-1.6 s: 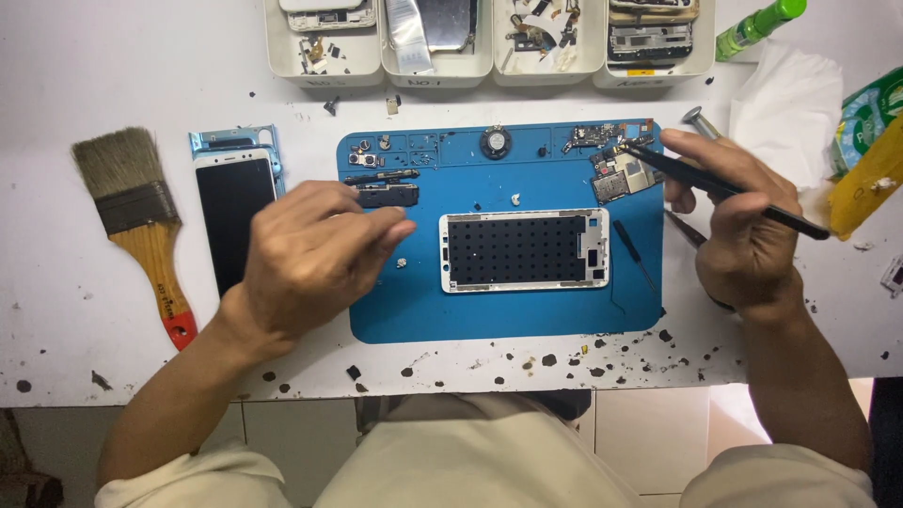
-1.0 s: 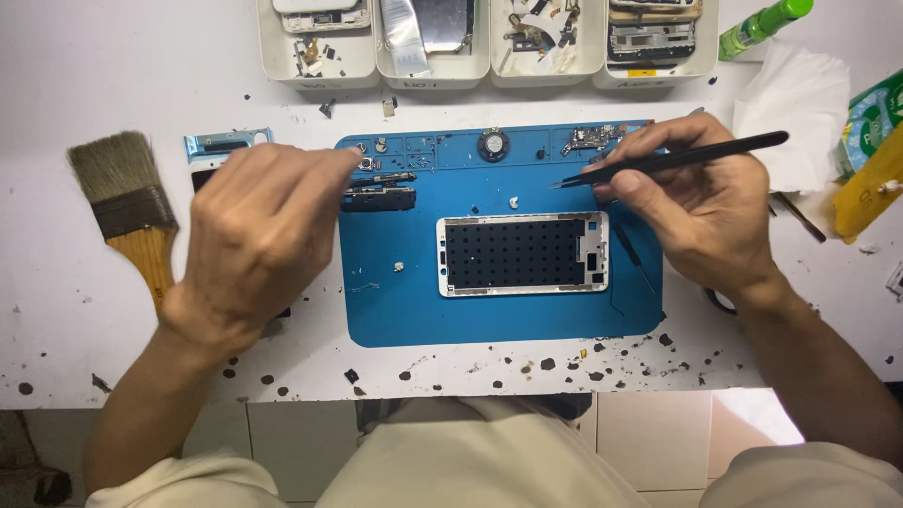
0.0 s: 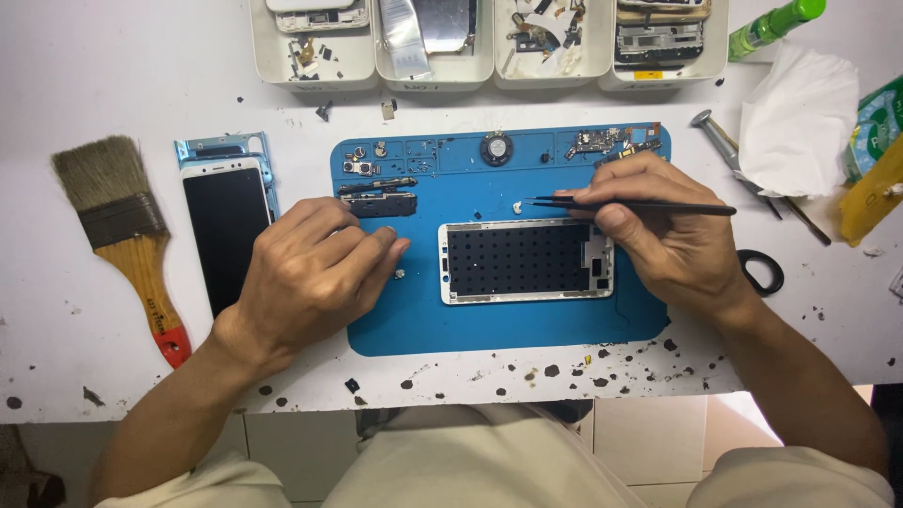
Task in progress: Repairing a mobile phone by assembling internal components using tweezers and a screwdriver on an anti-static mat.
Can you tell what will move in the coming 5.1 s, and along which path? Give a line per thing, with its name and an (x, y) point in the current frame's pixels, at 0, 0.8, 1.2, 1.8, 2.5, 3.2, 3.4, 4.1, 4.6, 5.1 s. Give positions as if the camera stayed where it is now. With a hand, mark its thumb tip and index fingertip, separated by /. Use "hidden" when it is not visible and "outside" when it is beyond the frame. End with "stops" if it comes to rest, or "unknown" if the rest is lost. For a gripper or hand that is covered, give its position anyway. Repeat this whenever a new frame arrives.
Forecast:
black tweezers: (635, 206) (632, 205) (623, 225) (604, 224) (589, 237) (572, 267) (567, 243) (626, 207) stops
tiny white phone component: (518, 207) (518, 207) (518, 207) (518, 207) (518, 207) (514, 210) (513, 209) (534, 221) stops
left hand: (406, 238)/(383, 243) (406, 238)/(382, 243) (406, 240)/(382, 244) (404, 239)/(381, 245) (406, 237)/(380, 247) (406, 235)/(379, 249) (407, 238)/(383, 247) (455, 304)/(452, 260) stops
right hand: (601, 210)/(581, 197) (595, 203)/(583, 186) (591, 224)/(597, 208) (574, 222)/(580, 208) (552, 246)/(546, 221) (545, 270)/(534, 244) (553, 246)/(546, 228) (592, 212)/(578, 208) (592, 204)/(577, 204) (595, 204)/(578, 202)

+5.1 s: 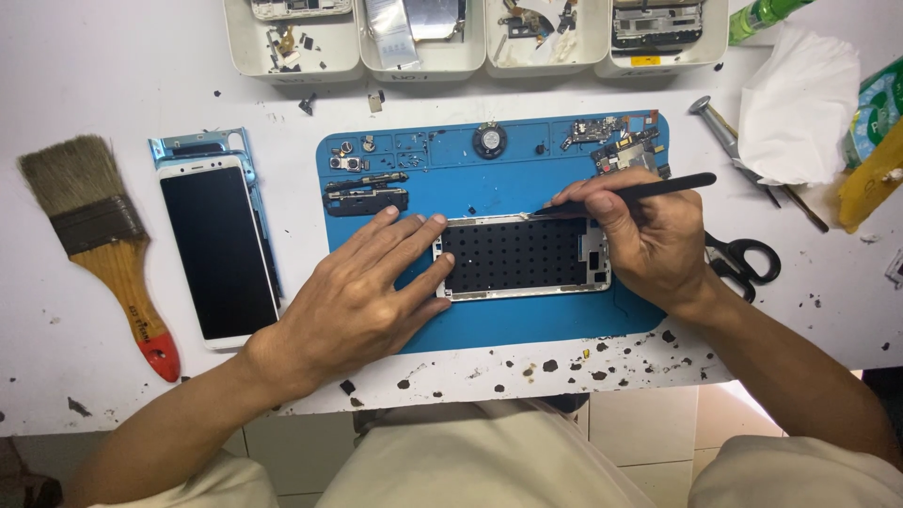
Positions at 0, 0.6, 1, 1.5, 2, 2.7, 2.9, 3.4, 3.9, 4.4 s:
black tweezers: (626, 195) (625, 204) (625, 208) (661, 225) (648, 238) (624, 239) (618, 242) stops
right hand: (594, 197)/(576, 195) (591, 201)/(575, 202) (592, 205)/(578, 205) (626, 225)/(609, 209) (610, 243)/(594, 229) (587, 244)/(583, 230) (573, 247)/(572, 234) stops

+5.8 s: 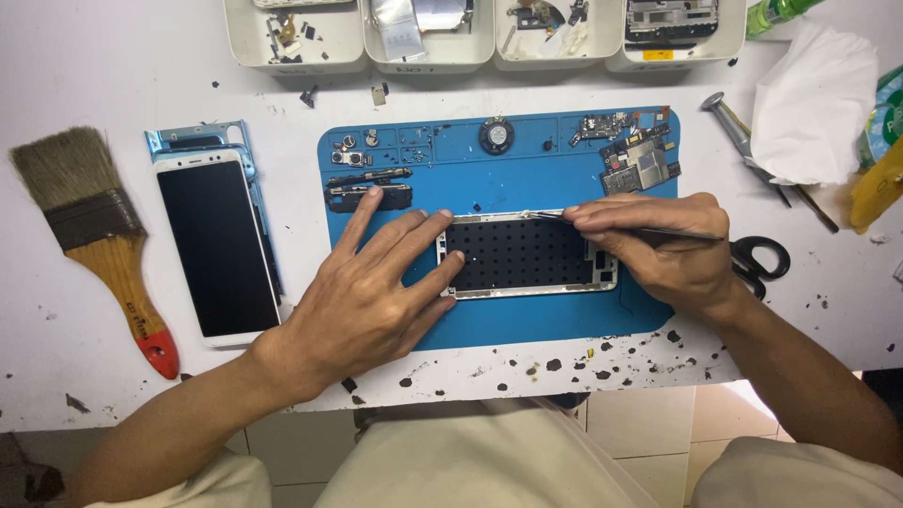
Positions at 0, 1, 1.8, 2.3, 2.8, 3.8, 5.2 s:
black tweezers: (628, 227) (620, 231) (621, 228) (621, 227) (626, 221) (634, 219) (697, 268)
tiny white phone component: (526, 213) (522, 214) (520, 213) (522, 213) (521, 215) (528, 211) (512, 184)
right hand: (584, 231)/(583, 225) (578, 241)/(577, 230) (580, 233)/(578, 223) (581, 232)/(578, 223) (583, 222)/(580, 211) (590, 218)/(587, 213) (667, 255)/(661, 239)

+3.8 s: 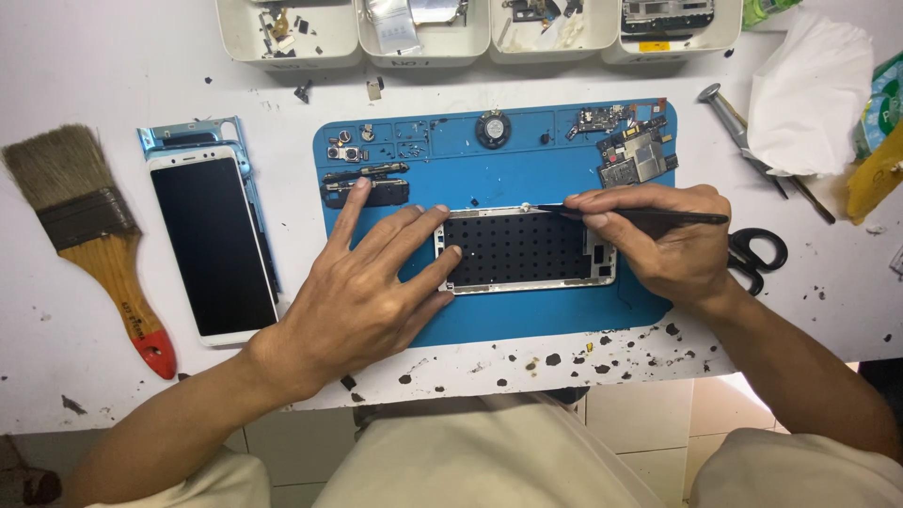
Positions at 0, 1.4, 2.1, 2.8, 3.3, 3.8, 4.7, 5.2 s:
black tweezers: (632, 213) (695, 261) (613, 220) (603, 194) (613, 194) (631, 205) (637, 246) (620, 263)
tiny white phone component: (526, 206) (510, 179) (510, 179) (510, 179) (512, 184) (502, 225) (483, 243) (482, 249)
left hand: (454, 292)/(455, 253) (457, 309)/(457, 247) (455, 307)/(455, 247) (455, 307)/(453, 247) (453, 306)/(453, 247) (487, 272)/(479, 220) (480, 260)/(476, 247) (482, 258)/(471, 218)
right hand: (588, 213)/(585, 208) (666, 249)/(659, 233) (567, 227)/(567, 201) (574, 214)/(562, 181) (572, 211)/(560, 174) (598, 220)/(589, 200) (596, 260)/(593, 231) (574, 277)/(580, 250)

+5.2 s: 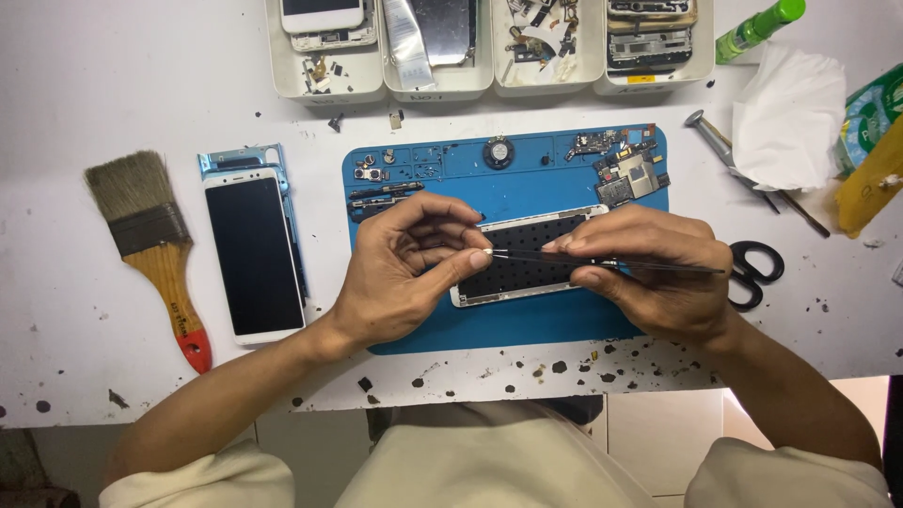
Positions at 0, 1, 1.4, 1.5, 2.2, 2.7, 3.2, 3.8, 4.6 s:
black tweezers: (611, 261) (612, 268) (610, 272) (612, 269) (612, 273) (625, 249) (609, 284) (570, 287) (579, 279)
tiny white phone component: (488, 253) (491, 257) (489, 250) (492, 246) (496, 255) (508, 247) (532, 223) (511, 222) (518, 220)
left hand: (487, 257)/(478, 223) (489, 266)/(469, 216) (483, 259)/(487, 242) (482, 256)/(491, 243) (488, 261)/(493, 255) (482, 253)/(491, 215) (480, 299)/(467, 244) stops
right hand: (571, 275)/(575, 250) (575, 282)/(577, 269) (581, 278)/(579, 275) (583, 275)/(581, 272) (568, 285)/(570, 273) (592, 259)/(585, 247) (575, 272)/(587, 252) (542, 273)/(547, 255) (553, 268)/(560, 248)

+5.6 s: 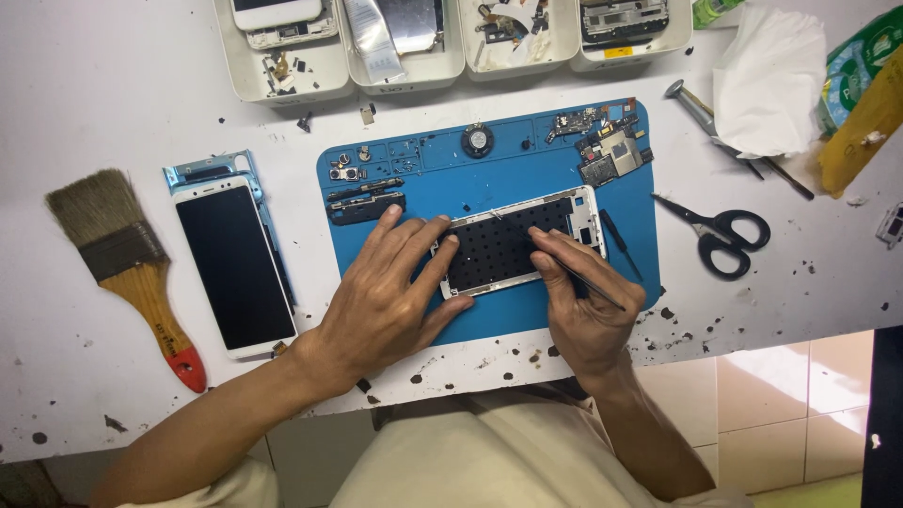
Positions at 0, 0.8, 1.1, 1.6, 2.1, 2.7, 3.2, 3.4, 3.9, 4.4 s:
black tweezers: (564, 264) (634, 241) (641, 228) (601, 203) (601, 214) (603, 211) (603, 210) (598, 213) stops
tiny white phone component: (495, 214) (531, 227) (538, 228) (507, 216) stops
left hand: (475, 299)/(454, 243) (460, 298)/(450, 244) (443, 285)/(435, 233) (470, 296)/(468, 254) stops
right hand: (536, 257)/(540, 238) (608, 245)/(608, 228) (612, 229)/(609, 218) (571, 210)/(571, 201) (573, 219)/(571, 211) (575, 218)/(573, 210) (576, 216)/(576, 209) (571, 219)/(570, 211) stops

